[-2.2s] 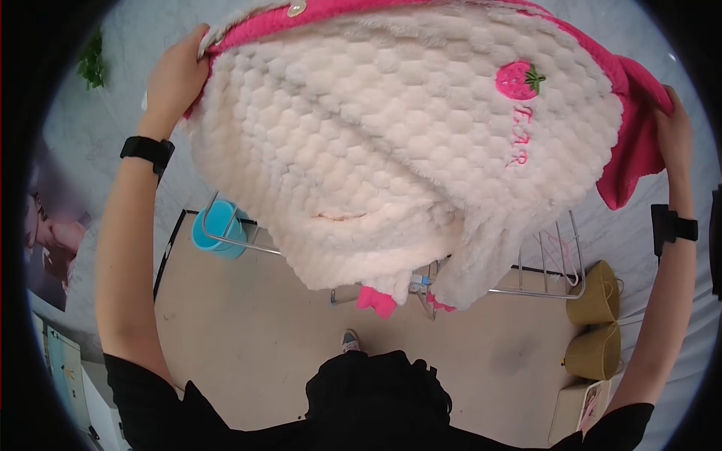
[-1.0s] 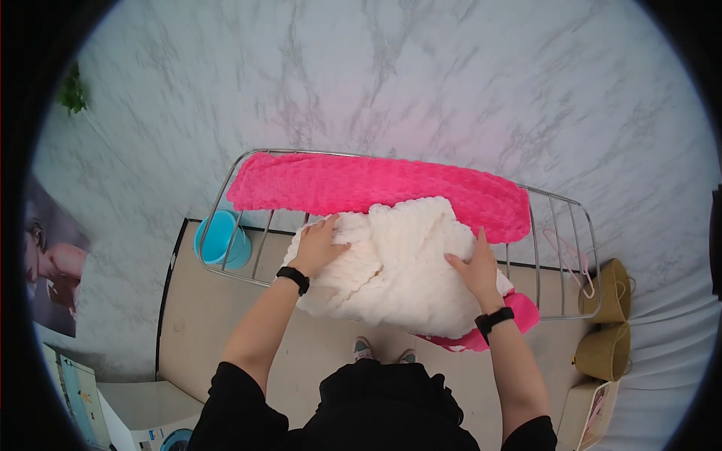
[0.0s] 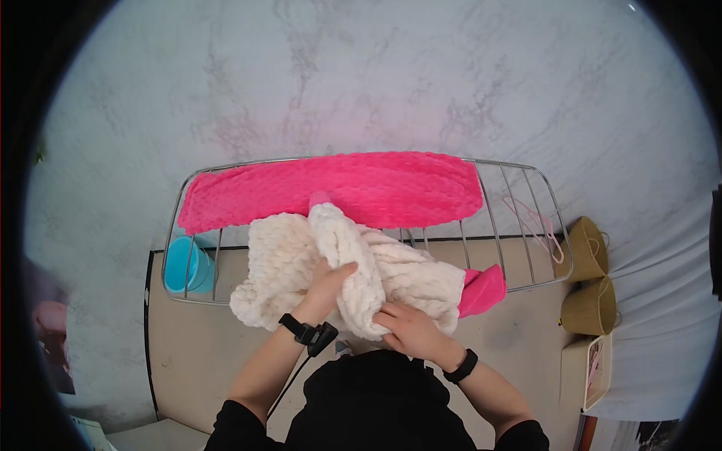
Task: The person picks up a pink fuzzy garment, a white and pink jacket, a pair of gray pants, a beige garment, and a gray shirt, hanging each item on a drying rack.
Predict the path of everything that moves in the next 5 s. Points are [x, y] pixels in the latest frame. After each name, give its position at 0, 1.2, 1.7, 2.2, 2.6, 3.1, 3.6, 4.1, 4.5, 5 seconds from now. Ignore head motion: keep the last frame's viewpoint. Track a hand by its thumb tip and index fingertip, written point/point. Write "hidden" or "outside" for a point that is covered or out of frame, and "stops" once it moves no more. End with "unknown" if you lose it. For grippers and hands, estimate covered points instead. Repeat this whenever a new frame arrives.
white and pink fleece jacket: [361, 276] [403, 272] [377, 275] [413, 264] [609, 279] [548, 163] [520, 219] [502, 244] [517, 242] [563, 234]
left hand: [359, 268]/[358, 248] [426, 229]/[438, 199] [355, 232]/[365, 200] [285, 247]/[284, 208] [637, 232]/[634, 218] [501, 73]/[490, 71] [471, 212]/[477, 186] [472, 312]/[451, 296] [432, 281]/[428, 273] [453, 158]/[461, 142]
right hand: [388, 331]/[380, 316] [481, 210]/[489, 175] [426, 300]/[418, 269] [508, 253]/[512, 231] [649, 175]/[644, 162] [647, 140]/[648, 134] [574, 212]/[583, 198] [576, 276]/[564, 276] [573, 273]/[568, 268] [608, 186]/[611, 181]

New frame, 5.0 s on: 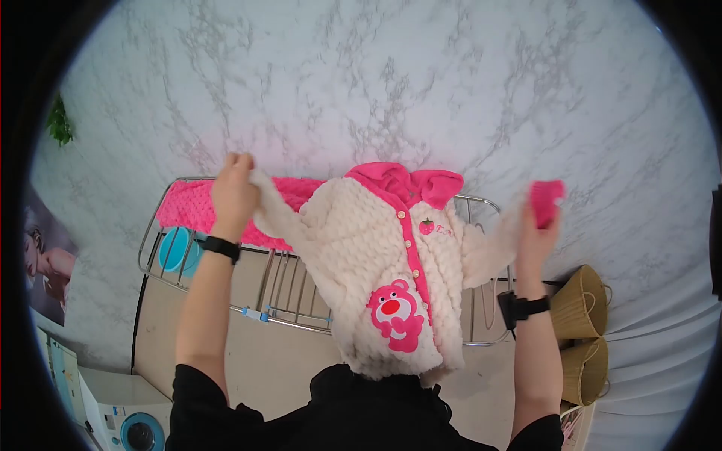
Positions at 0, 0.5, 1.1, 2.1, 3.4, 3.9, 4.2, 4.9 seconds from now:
white and pink fleece jacket: [389, 265] [395, 270] [393, 306] [409, 273] [386, 286] [396, 278] [392, 282] [371, 288]
pink plastic hanger: [489, 302] [489, 302] [489, 302] [489, 302] [488, 241] [422, 252] [449, 253] [410, 204]
left hand: [246, 180]/[249, 166] [354, 374]/[352, 361] [281, 366]/[280, 350] [377, 305]/[385, 286] [397, 231]/[393, 210] [372, 188]/[378, 179] [389, 220]/[388, 203] [355, 193]/[350, 187]
right hand: [527, 205]/[538, 198] [467, 334]/[466, 327] [491, 341]/[493, 340] [510, 286]/[512, 282] [525, 247]/[522, 244] [458, 243]/[458, 244] [406, 226]/[413, 224] [407, 283]/[404, 275]

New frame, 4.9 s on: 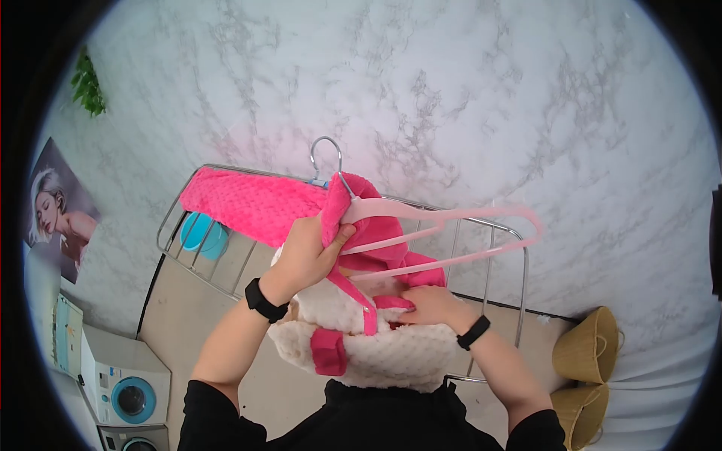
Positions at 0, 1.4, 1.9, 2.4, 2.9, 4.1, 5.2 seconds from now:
white and pink fleece jacket: [361, 321] outside outside [581, 391] [501, 295] [477, 295] [493, 311]
pink plastic hanger: [423, 235] hidden outside [641, 389] hidden hidden hidden
left hand: [351, 228]/[348, 219] outside [607, 430]/[616, 423] [592, 405]/[602, 389] [544, 343]/[544, 327] [511, 387]/[510, 384] [550, 399]/[552, 395]
right hand: [405, 317]/[405, 306] outside outside [603, 408]/[609, 404] [544, 317]/[546, 312] [530, 304]/[528, 293] [561, 407]/[566, 403]

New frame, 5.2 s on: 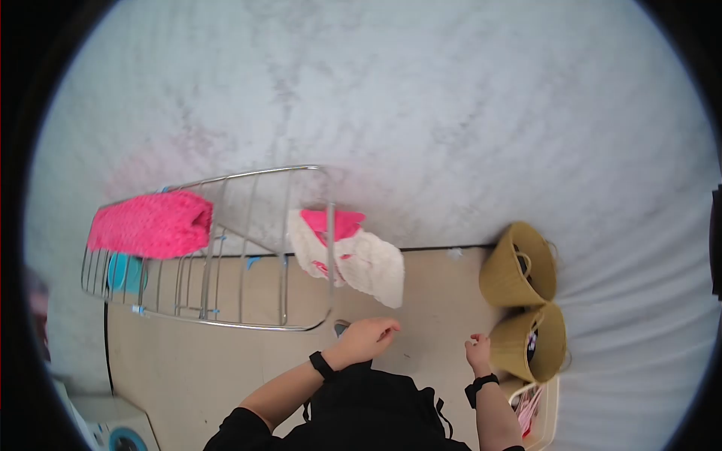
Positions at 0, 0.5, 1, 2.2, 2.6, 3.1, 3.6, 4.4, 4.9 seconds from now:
left hand: [391, 336]/[395, 331] [434, 402]/[435, 400] unknown
right hand: [467, 343]/[473, 337] outside unknown

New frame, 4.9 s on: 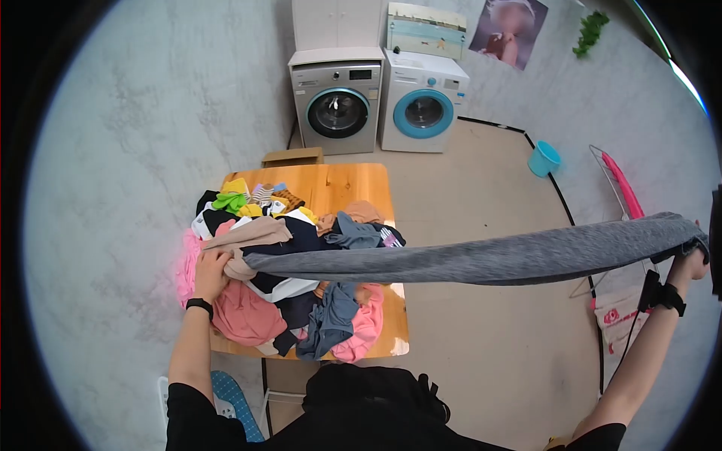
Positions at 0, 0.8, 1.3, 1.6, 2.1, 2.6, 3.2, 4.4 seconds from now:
heather gray pants: [496, 259] [597, 338] [588, 371] [610, 331] [640, 287] [646, 281] [641, 290] [632, 290]
left hand: [232, 272]/[229, 256] [438, 233]/[446, 223] [611, 347]/[613, 344] [639, 286]/[640, 290] [649, 251]/[650, 253] [657, 258]/[654, 254] [650, 260]/[650, 261] [643, 259]/[646, 260]
right hand: [703, 245]/[701, 233] [642, 326]/[641, 317] [633, 353]/[635, 350] [637, 347]/[638, 343] [663, 298]/[663, 299] [666, 286]/[663, 292] [660, 303]/[661, 301] [651, 303]/[652, 301]

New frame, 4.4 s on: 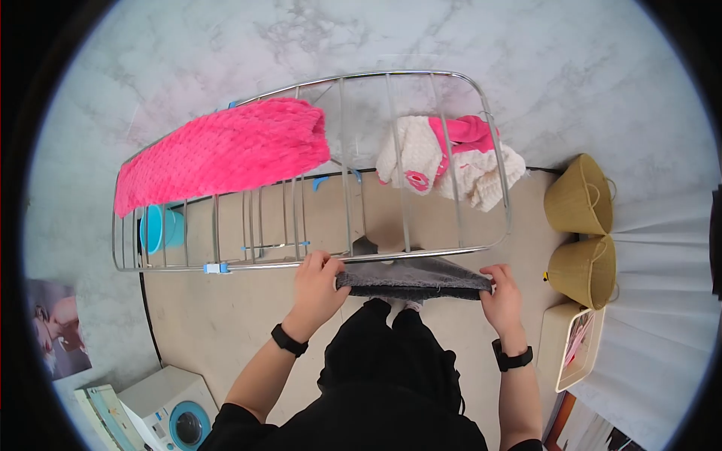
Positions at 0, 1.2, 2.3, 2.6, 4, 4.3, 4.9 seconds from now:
heather gray pants: [412, 277] [611, 379] [663, 389] [670, 391] [593, 416] outside outside
left hand: [342, 286]/[344, 265] [624, 351]/[624, 352] [663, 390]/[664, 388] [663, 385]/[676, 373] [593, 416]/[595, 403] [472, 447]/[465, 432] [301, 432]/[291, 420]
right hand: [488, 291]/[486, 273] [598, 409]/[600, 406] [659, 389]/[662, 392] [669, 396]/[673, 396] [596, 422]/[600, 411] outside unknown

